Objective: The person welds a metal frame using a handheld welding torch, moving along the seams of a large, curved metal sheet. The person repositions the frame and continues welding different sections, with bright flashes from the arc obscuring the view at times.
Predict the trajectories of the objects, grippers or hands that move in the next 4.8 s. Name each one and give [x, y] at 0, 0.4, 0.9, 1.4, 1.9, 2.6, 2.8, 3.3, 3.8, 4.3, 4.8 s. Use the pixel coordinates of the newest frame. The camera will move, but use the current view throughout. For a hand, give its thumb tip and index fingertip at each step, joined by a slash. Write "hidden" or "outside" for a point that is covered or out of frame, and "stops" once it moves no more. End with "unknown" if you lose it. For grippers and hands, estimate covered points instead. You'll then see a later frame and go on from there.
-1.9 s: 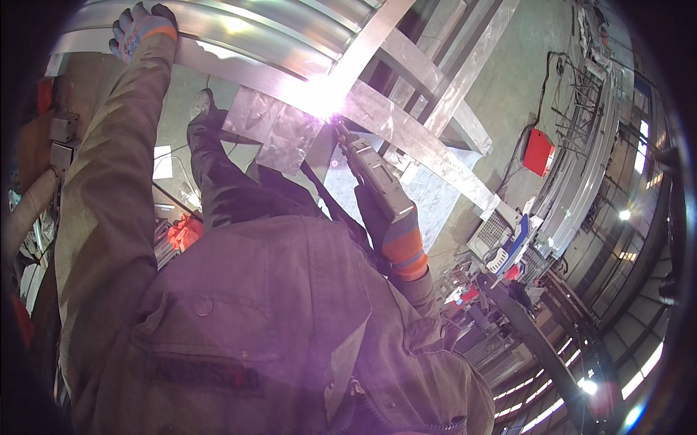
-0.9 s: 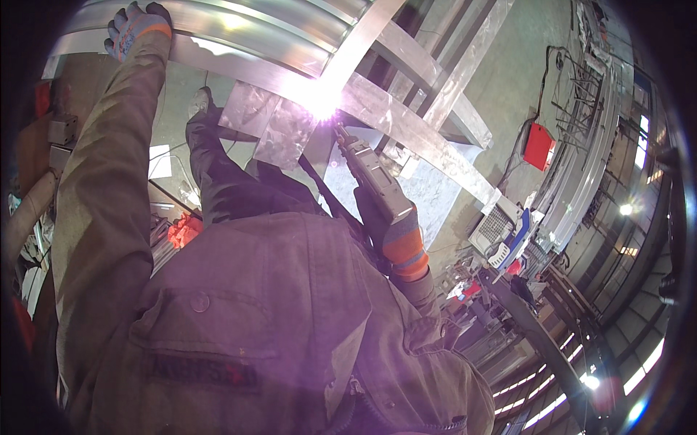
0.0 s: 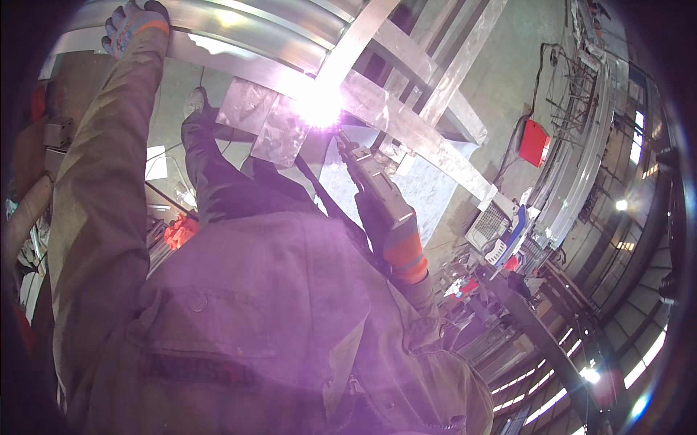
silver handheld welding torch: [376, 185] [375, 160] [372, 153] [374, 151] [376, 153] [377, 160] [377, 163] [378, 170] [377, 177] [391, 185] [396, 193]
left hand: [147, 3]/[127, 2] [149, 1]/outside [150, 4]/[132, 3] [151, 3]/[132, 5] [150, 4]/[130, 3] [148, 5]/[127, 4] [148, 5]/[128, 4] [148, 6]/[128, 3] [148, 5]/[129, 2] [155, 4]/[135, 2] [178, 16]/outside
right hand: [358, 209]/[361, 193] [353, 179]/[361, 165] [352, 170]/[356, 167] [354, 168]/[356, 162] [355, 169]/[358, 162] [356, 177]/[359, 169] [357, 181]/[359, 173] [358, 189]/[362, 175] [358, 199]/[361, 186] [365, 204]/[371, 192] [357, 203]/[359, 196]

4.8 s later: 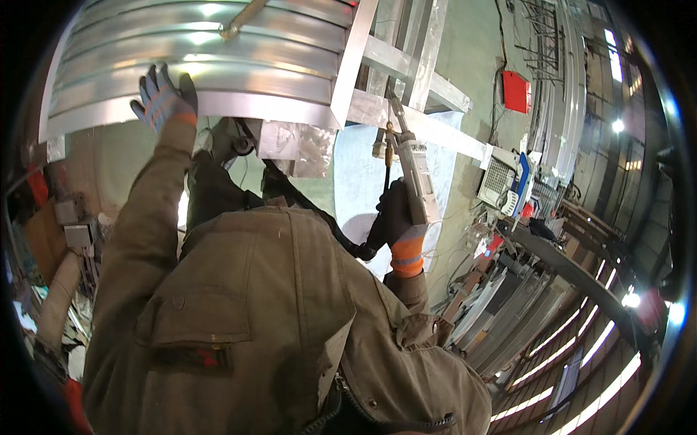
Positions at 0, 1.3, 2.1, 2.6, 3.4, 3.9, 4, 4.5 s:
silver handheld welding torch: [415, 177] [376, 187] [336, 137] [341, 134] [342, 120] stops
left hand: [185, 76]/[163, 64] [245, 116]/[269, 87] [265, 130]/[293, 105] [265, 135]/[294, 108] [268, 134]/[296, 110] [274, 126]/[296, 110] stops
right hand: [390, 192]/[389, 186] [356, 194]/[359, 188] [312, 141]/[325, 148] [320, 138]/[331, 144] [319, 126]/[334, 137] [326, 120]/[338, 140] stops

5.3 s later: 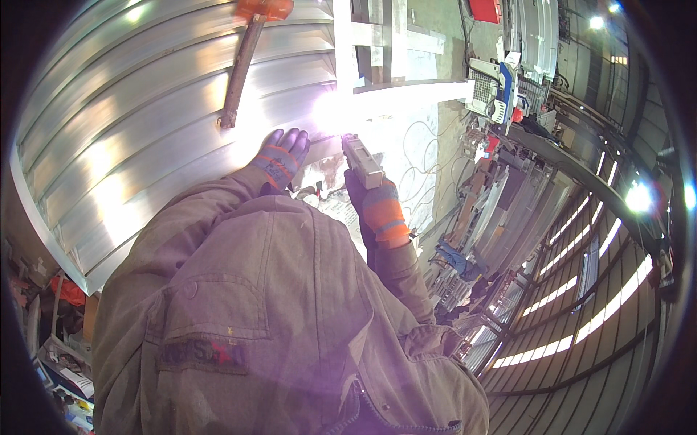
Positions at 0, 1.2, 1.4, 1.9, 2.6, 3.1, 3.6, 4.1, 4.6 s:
silver handheld welding torch: [360, 159] [369, 171] [375, 164] [372, 128] [365, 117] [366, 113] [367, 115] [369, 120] [370, 126]
left hand: [292, 163]/[307, 140] [294, 164]/[305, 142] [297, 172]/[310, 139] [295, 161]/[300, 124] stops
right hand: [350, 174]/[355, 182] [354, 184]/[361, 183] [357, 179]/[363, 177] [354, 143]/[363, 146] [348, 133]/[357, 139] [349, 128]/[361, 133] [351, 134]/[363, 137] [356, 136]/[363, 133] [356, 142]/[365, 139]

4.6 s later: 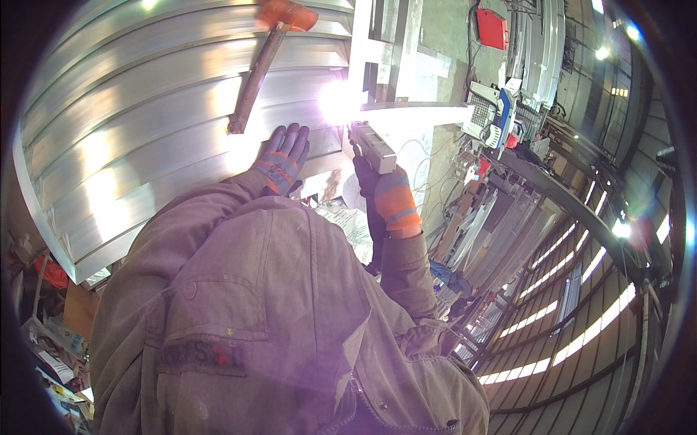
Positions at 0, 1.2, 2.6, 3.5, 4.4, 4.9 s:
silver handheld welding torch: [372, 146] [373, 158] [381, 105] [379, 101] [381, 106] [381, 112]
left hand: [298, 181]/[305, 140] [297, 172]/[304, 138] [299, 177]/[307, 143] [298, 167]/[307, 143] [299, 179]/[306, 143] [299, 175]/[306, 143]
right hand: [357, 160]/[365, 158] [358, 174]/[364, 177] [365, 120]/[369, 123] [362, 115]/[366, 121] [364, 121]/[370, 122] [362, 127]/[372, 129]

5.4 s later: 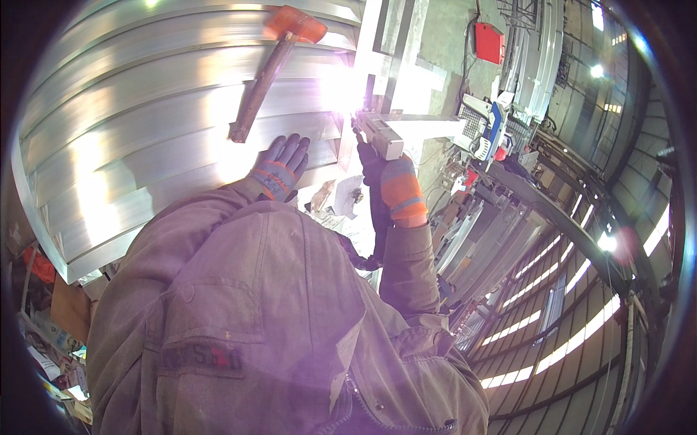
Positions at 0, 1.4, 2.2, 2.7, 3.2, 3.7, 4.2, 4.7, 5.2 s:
silver handheld welding torch: [379, 133] [383, 118] [381, 116] [381, 117] [382, 121] [382, 127] [393, 133] [384, 127] [381, 123]
left hand: [293, 177]/[303, 153] [294, 181]/[304, 154] [295, 188]/[304, 153] stops
right hand: [359, 148]/[367, 148] [364, 130]/[366, 141] [362, 128]/[363, 139] [364, 133]/[367, 141] [364, 136]/[369, 141] [363, 142]/[369, 147] [372, 145]/[372, 155] [366, 138]/[364, 146] [363, 134]/[362, 145]

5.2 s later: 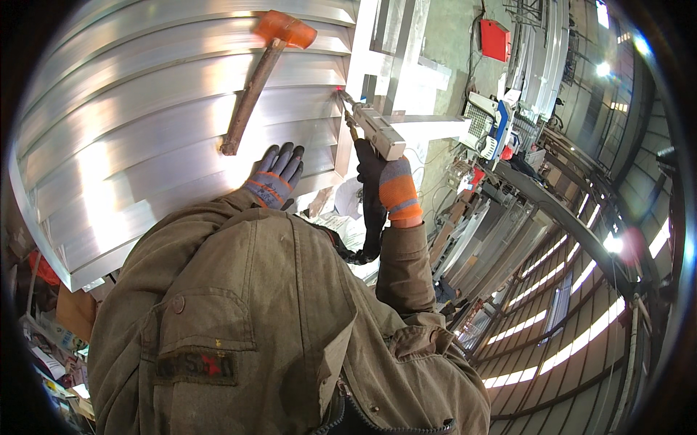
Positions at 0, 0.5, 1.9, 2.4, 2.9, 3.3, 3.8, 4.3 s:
silver handheld welding torch: [378, 129] [378, 129] [381, 142] [385, 151] [374, 153] [371, 150] [361, 156] [363, 156]
right hand: [359, 142]/[359, 152] [357, 144]/[360, 154] [367, 156]/[366, 162] [364, 160]/[365, 167] [355, 163]/[357, 167] [351, 161]/[353, 164] [345, 167]/[352, 163] [345, 168]/[354, 166]

